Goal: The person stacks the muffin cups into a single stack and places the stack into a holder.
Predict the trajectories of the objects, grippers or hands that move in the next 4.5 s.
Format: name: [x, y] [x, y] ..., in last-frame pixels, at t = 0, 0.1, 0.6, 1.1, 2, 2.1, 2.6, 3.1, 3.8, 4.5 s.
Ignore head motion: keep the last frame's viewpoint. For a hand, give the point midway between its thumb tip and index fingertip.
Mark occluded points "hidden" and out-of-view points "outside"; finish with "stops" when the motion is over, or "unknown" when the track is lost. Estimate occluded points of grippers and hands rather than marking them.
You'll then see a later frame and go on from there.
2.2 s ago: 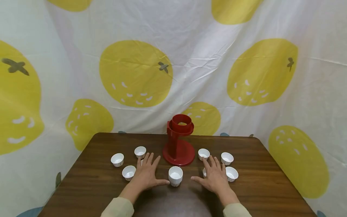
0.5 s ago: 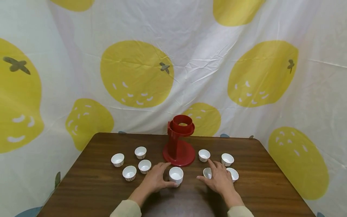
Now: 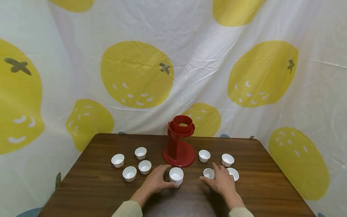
white paper muffin cup: [209, 174] [209, 174] [209, 174] [209, 175] [203, 172] [203, 172] [198, 170] [192, 168] [182, 167] [178, 169]
right hand: [207, 166] [207, 166] [209, 170] [209, 172] [203, 169] [202, 169] [197, 167] [192, 165] [183, 165] [179, 167]

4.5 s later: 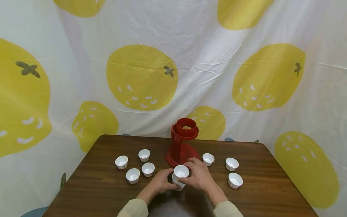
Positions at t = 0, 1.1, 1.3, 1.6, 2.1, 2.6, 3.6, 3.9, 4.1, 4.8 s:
right hand: [182, 170] [180, 173] [180, 173] [181, 173] [183, 172] [186, 171] [204, 161] [210, 158] [214, 156] [233, 159]

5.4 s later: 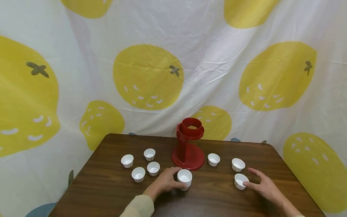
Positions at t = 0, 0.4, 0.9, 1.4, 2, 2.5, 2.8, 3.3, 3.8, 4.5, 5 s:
white paper muffin cup: [241, 181] [241, 181] [242, 182] [239, 180] [230, 179] [226, 178] [221, 177] [214, 172] [203, 168] [192, 167] [187, 170]
right hand: [243, 171] [242, 175] [239, 177] [236, 176] [228, 175] [223, 174] [218, 173] [212, 168] [202, 166] [191, 165] [187, 167]

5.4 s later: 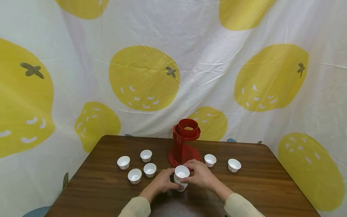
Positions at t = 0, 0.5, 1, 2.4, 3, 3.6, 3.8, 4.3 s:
right hand: [182, 171] [182, 173] [182, 175] [207, 171] [221, 167] [231, 163] [233, 162] [236, 161]

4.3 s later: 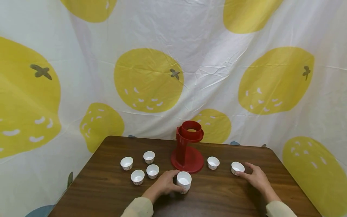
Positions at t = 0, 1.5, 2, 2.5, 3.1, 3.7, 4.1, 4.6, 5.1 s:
white paper muffin cup: [237, 168] [235, 167] [232, 167] [227, 166] [216, 164] [205, 167] [200, 170] [192, 170] [188, 172]
right hand: [239, 164] [233, 163] [230, 164] [225, 162] [215, 161] [204, 165] [198, 168] [192, 167] [188, 169]

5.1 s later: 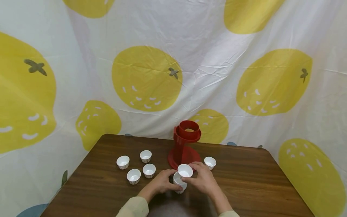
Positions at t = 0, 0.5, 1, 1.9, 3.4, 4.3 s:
white paper muffin cup: [185, 172] [183, 173] [181, 176] stops
right hand: [185, 169] [183, 171] [182, 173] [182, 176] [194, 169] [209, 162]

